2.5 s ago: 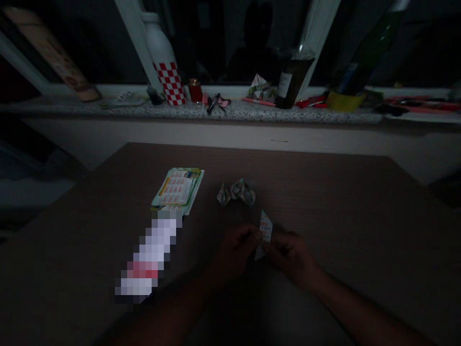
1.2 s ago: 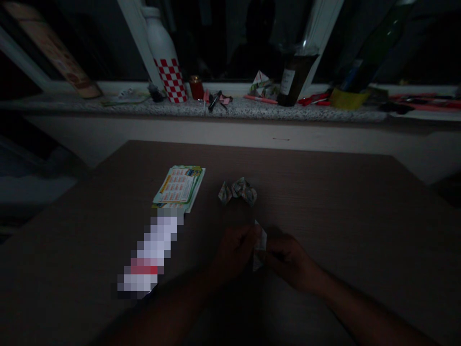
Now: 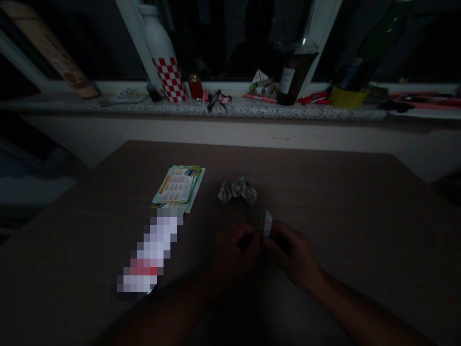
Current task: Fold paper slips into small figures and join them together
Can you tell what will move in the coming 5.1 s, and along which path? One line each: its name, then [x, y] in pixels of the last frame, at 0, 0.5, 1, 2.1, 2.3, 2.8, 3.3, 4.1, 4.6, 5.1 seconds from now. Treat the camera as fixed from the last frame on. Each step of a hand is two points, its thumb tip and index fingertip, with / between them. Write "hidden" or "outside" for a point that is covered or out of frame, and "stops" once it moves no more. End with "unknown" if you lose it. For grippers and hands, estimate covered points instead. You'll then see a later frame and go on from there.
small folded paper figure: [267, 227] [265, 229] [260, 223] [253, 222] [252, 222] [247, 218] [229, 206] hidden hidden hidden
cluster of folded paper figures: [238, 189] [238, 189] [238, 189] [238, 189] [238, 189] [238, 189] [238, 189] [223, 191] stops
left hand: [258, 235]/[258, 243] [258, 236]/[257, 239] [257, 229]/[256, 233] [252, 224]/[253, 230] [252, 223]/[253, 229] [245, 220]/[249, 226] [222, 202]/[230, 207] [216, 190]/[223, 187] stops
right hand: [264, 240]/[263, 239] [268, 236]/[262, 231] [265, 231]/[257, 237] [258, 229]/[255, 235] [257, 227]/[257, 236] [255, 231]/[247, 220] [233, 209]/[231, 211] [224, 192]/[223, 193] [229, 191]/[227, 194] [228, 193]/[226, 196]

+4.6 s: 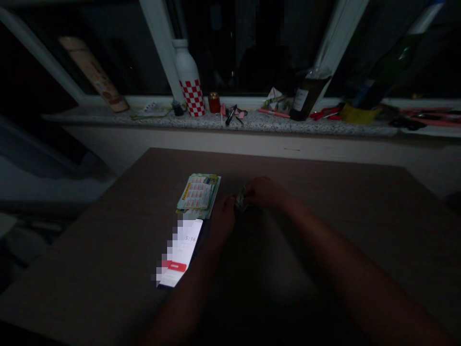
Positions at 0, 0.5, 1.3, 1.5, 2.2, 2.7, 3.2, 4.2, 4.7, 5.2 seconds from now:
cluster of folded paper figures: [241, 198] [241, 200] [244, 203] [249, 198] [256, 198] stops
green and white printed paper slip: hidden hidden hidden [196, 193] [200, 191] [274, 252] [287, 252] [286, 248] [286, 249] [279, 244]
left hand: [234, 197]/[240, 198] [235, 199]/[241, 197] [222, 201]/[220, 191] [209, 206]/[203, 200] [207, 200]/[205, 205] [277, 236]/[270, 237] [279, 238]/[274, 240] [277, 236]/[274, 242] [277, 236]/[274, 243] [271, 232]/[270, 236]
right hand: [246, 200]/[245, 202] [245, 201]/[243, 203] [249, 200]/[248, 200] [260, 199]/[257, 200] [277, 215]/[272, 215] [273, 245]/[271, 232] [284, 242]/[280, 229] [286, 240]/[285, 226] stops

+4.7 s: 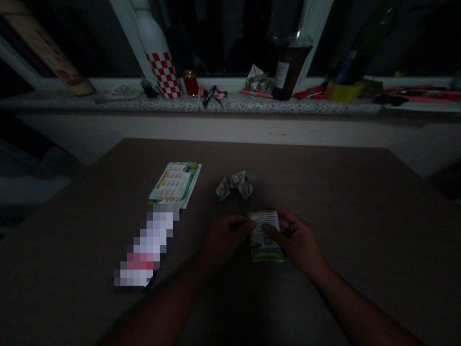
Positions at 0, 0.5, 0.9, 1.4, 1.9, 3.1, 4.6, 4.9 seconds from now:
green and white printed paper slip: [266, 235] [259, 232] [255, 235] [254, 236] [254, 236] [268, 215] [256, 228] [257, 218]
left hand: [256, 223]/[254, 231] [249, 218]/[250, 223] [246, 221]/[246, 225] [246, 221]/[244, 225] [246, 222]/[245, 225] [253, 229]/[253, 216] [261, 234]/[259, 236] [244, 215]/[242, 218]
right hand: [265, 226]/[266, 211] [268, 227]/[270, 210] [272, 226]/[273, 211] [267, 236]/[262, 220] [268, 252]/[264, 219] [278, 219]/[282, 203] [269, 236]/[266, 235] [270, 239]/[270, 241]

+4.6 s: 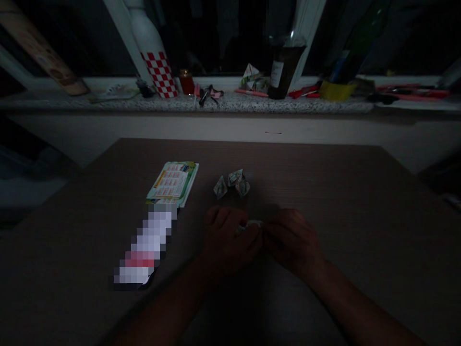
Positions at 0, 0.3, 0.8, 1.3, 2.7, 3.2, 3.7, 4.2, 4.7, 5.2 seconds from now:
green and white printed paper slip: [253, 224] [254, 214] [253, 222] [253, 219] [256, 216] [262, 215] [260, 220] [268, 238] [263, 236] [263, 235]
left hand: [257, 230]/[255, 232] [241, 212]/[239, 215] [256, 231]/[256, 229] [235, 212]/[235, 213] [240, 217]/[239, 219] [245, 213]/[242, 215] [246, 218]/[245, 219] [256, 231]/[257, 229] [256, 228]/[246, 219] [257, 228]/[251, 220]
right hand: [265, 232]/[263, 231] [266, 234]/[266, 237] [265, 235]/[263, 234] [267, 232]/[265, 232] [287, 214]/[286, 212] [278, 211]/[279, 212] [276, 222]/[275, 220] [265, 229]/[271, 215] [264, 230]/[266, 220] [267, 227]/[265, 223]

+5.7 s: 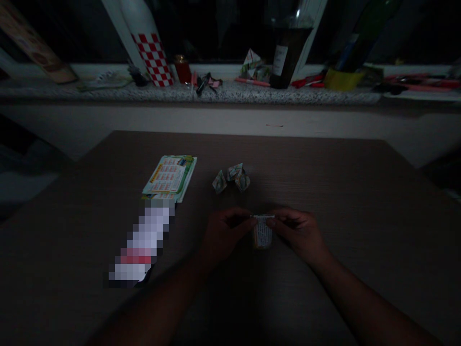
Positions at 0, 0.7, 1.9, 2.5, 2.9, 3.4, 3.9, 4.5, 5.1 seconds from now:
green and white printed paper slip: [263, 231] [262, 231] [258, 231] [256, 230] [256, 231] [256, 231] [255, 230] [254, 228] [252, 225]
left hand: [256, 221]/[253, 220] [255, 221]/[254, 221] [252, 219]/[251, 221] [249, 217]/[248, 219] [250, 218]/[248, 219] [250, 217]/[248, 217] [249, 215]/[247, 217] [247, 213]/[244, 214] [244, 211]/[242, 211]
right hand: [267, 222]/[266, 220] [268, 221]/[267, 222] [271, 221]/[272, 223] [268, 222]/[269, 224] [268, 222]/[269, 226] [267, 223]/[269, 228] [265, 225]/[267, 231] [263, 228]/[264, 234] [261, 228]/[262, 236]

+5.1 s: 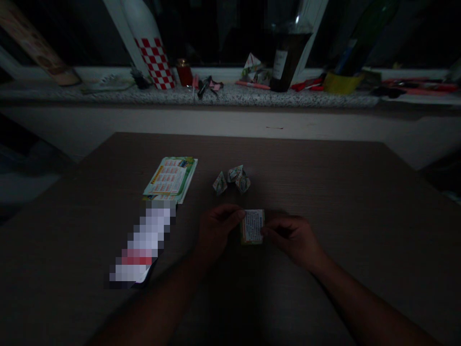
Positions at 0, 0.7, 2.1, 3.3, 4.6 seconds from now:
left hand: [245, 213]/[242, 212] [241, 210]/[240, 210] [238, 208]/[237, 209] [249, 220]/[247, 218] [257, 235]/[258, 217]
right hand: [262, 230]/[263, 238] [261, 232]/[263, 237] [261, 233]/[263, 240] [270, 222]/[270, 221] [277, 220]/[271, 218]

